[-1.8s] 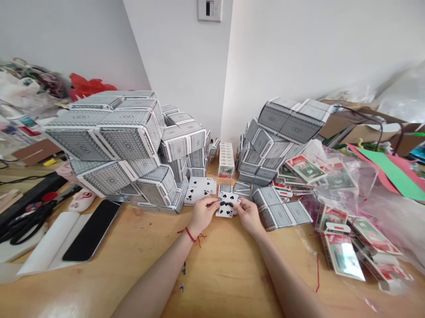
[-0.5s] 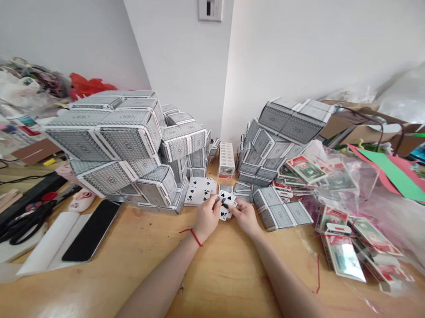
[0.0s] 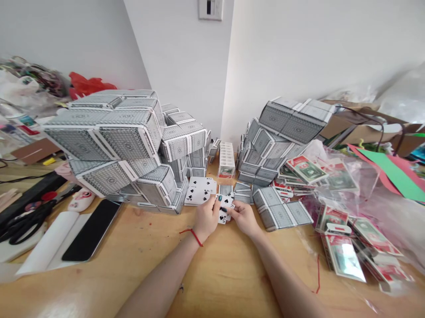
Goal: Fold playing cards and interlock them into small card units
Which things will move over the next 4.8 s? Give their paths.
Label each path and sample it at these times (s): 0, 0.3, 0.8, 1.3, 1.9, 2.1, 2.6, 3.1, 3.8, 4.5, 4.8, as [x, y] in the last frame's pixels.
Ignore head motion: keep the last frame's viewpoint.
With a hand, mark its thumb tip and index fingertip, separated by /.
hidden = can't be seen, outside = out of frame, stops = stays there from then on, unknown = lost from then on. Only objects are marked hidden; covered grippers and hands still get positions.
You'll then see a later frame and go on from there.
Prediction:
spade playing cards being folded together: [226, 208] [226, 204] [230, 201] [229, 201] [225, 200] [225, 201] [227, 203] [227, 202] [226, 200] stops
right hand: [226, 209]/[226, 211] [229, 204]/[229, 206] [234, 201]/[234, 202] [232, 201]/[233, 204] [233, 202]/[227, 199] [233, 202]/[229, 196] [237, 198]/[234, 204] [235, 200]/[231, 200] [232, 203]/[228, 201] [230, 203]/[227, 202] [233, 205]/[231, 202]

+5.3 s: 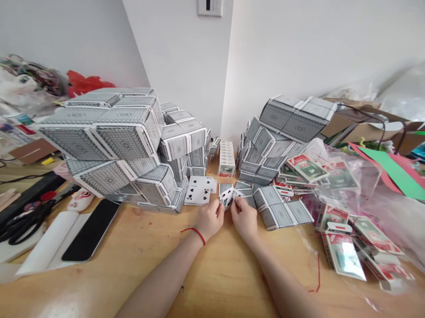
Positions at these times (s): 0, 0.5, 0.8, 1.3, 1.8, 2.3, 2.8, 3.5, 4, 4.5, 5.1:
spade playing cards being folded together: [227, 198] [226, 197] [227, 197] [229, 201] [229, 201] [230, 200] [229, 201] [228, 203] [226, 207] [218, 211] [224, 203]
left hand: [222, 206]/[220, 212] [220, 204]/[219, 210] [221, 205]/[220, 211] [223, 207]/[221, 214] [222, 207]/[221, 212] [223, 208]/[222, 214] [223, 206]/[221, 213] [224, 204]/[220, 213] [224, 205]/[227, 207] [226, 201]/[229, 200] [218, 198]/[221, 196]
right hand: [233, 203]/[230, 200] [233, 204]/[229, 199] [233, 204]/[231, 197] [236, 201]/[235, 201] [235, 202]/[233, 196] [238, 200]/[234, 198] [238, 198]/[234, 198] [234, 199]/[228, 205] [232, 202]/[232, 213] [224, 209]/[223, 215] [228, 204]/[227, 209]

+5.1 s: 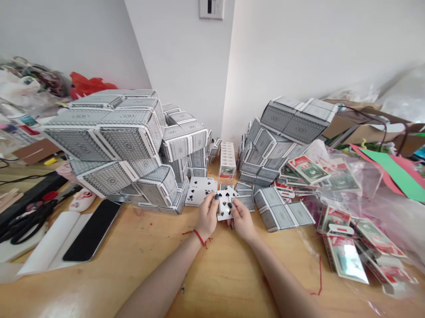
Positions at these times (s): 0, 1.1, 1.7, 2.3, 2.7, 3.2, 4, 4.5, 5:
spade playing cards being folded together: [224, 204] [227, 205] [226, 206] [227, 208] [227, 208] [227, 209] [235, 199] [229, 198] [229, 199]
left hand: [219, 199]/[222, 197] [221, 199]/[221, 190] [220, 200]/[221, 191] [221, 202]/[223, 194] [222, 202]/[224, 194] [223, 203]/[225, 195] [228, 203]/[227, 207] [220, 199]/[217, 198] [220, 200]/[218, 196]
right hand: [229, 205]/[228, 210] [232, 203]/[231, 192] [232, 203]/[230, 194] [232, 204]/[231, 196] [233, 204]/[232, 196] [233, 204]/[232, 197] [244, 197]/[248, 193] [239, 198]/[242, 200] [239, 198]/[242, 198]

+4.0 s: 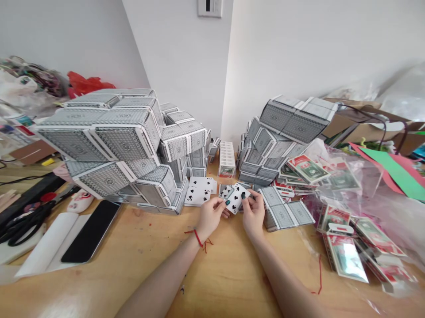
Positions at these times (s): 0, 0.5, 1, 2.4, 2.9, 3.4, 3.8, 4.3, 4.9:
spade playing cards being folded together: [235, 199] [229, 198] [229, 199] [225, 206] [224, 207] stops
left hand: [227, 202]/[227, 207] [219, 199]/[217, 198] [220, 200]/[217, 196] [220, 198]/[219, 194] [220, 197]/[220, 192] [219, 198]/[220, 189] [219, 199]/[220, 189] [219, 199]/[222, 193] [218, 199]/[220, 192]
right hand: [244, 197]/[248, 193] [239, 198]/[242, 199] [239, 198]/[242, 198] [230, 205]/[228, 206] [229, 207]/[226, 200] [230, 204]/[229, 194] stops

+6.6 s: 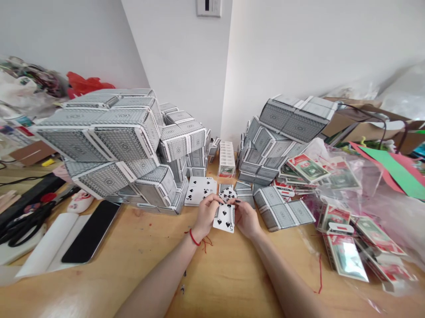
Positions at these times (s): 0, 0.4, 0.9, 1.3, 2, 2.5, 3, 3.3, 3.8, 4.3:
spade playing cards being folded together: [224, 217] [222, 223] [220, 211] [221, 212] [220, 212] [223, 211] [220, 212] [223, 209] [222, 210] [225, 199]
left hand: [219, 205]/[222, 206] [218, 208]/[221, 212] [219, 201]/[227, 197] [223, 201]/[228, 201] [224, 200]/[226, 201] [225, 202]/[227, 199] [220, 198]/[221, 198] [223, 201]/[222, 197] [218, 198]/[220, 201] [219, 198]/[218, 199]
right hand: [235, 203]/[230, 206] [228, 210]/[230, 222] [230, 204]/[230, 216] [227, 207]/[223, 216] [224, 208]/[218, 212] [227, 204]/[222, 206] [226, 209]/[217, 204] [230, 202]/[224, 203] [229, 203]/[225, 206] [234, 200]/[233, 200]

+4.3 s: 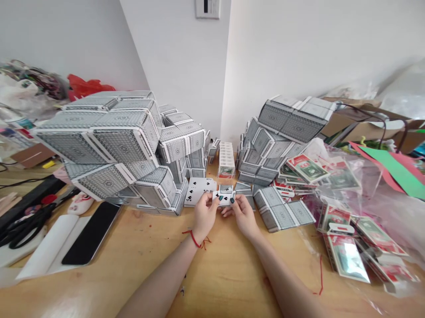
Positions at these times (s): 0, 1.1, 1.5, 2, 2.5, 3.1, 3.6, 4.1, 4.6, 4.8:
spade playing cards being folded together: [225, 200] [224, 205] [224, 206] [223, 206] [222, 207] [221, 212] [223, 216] stops
left hand: [219, 199]/[218, 200] [221, 201]/[220, 190] [218, 200]/[221, 202] [217, 201]/[221, 204] [216, 203]/[223, 196] [214, 204]/[220, 205] [221, 204]/[224, 206] [221, 202]/[223, 199] [223, 205]/[225, 210] [224, 206]/[225, 210]
right hand: [233, 201]/[232, 201] [231, 203]/[229, 201] [229, 203]/[230, 202] [229, 203]/[227, 202] [229, 203]/[226, 201] [228, 205]/[229, 205] [226, 205]/[222, 213] [226, 206]/[222, 212] [226, 209]/[220, 216] [226, 208]/[222, 219]

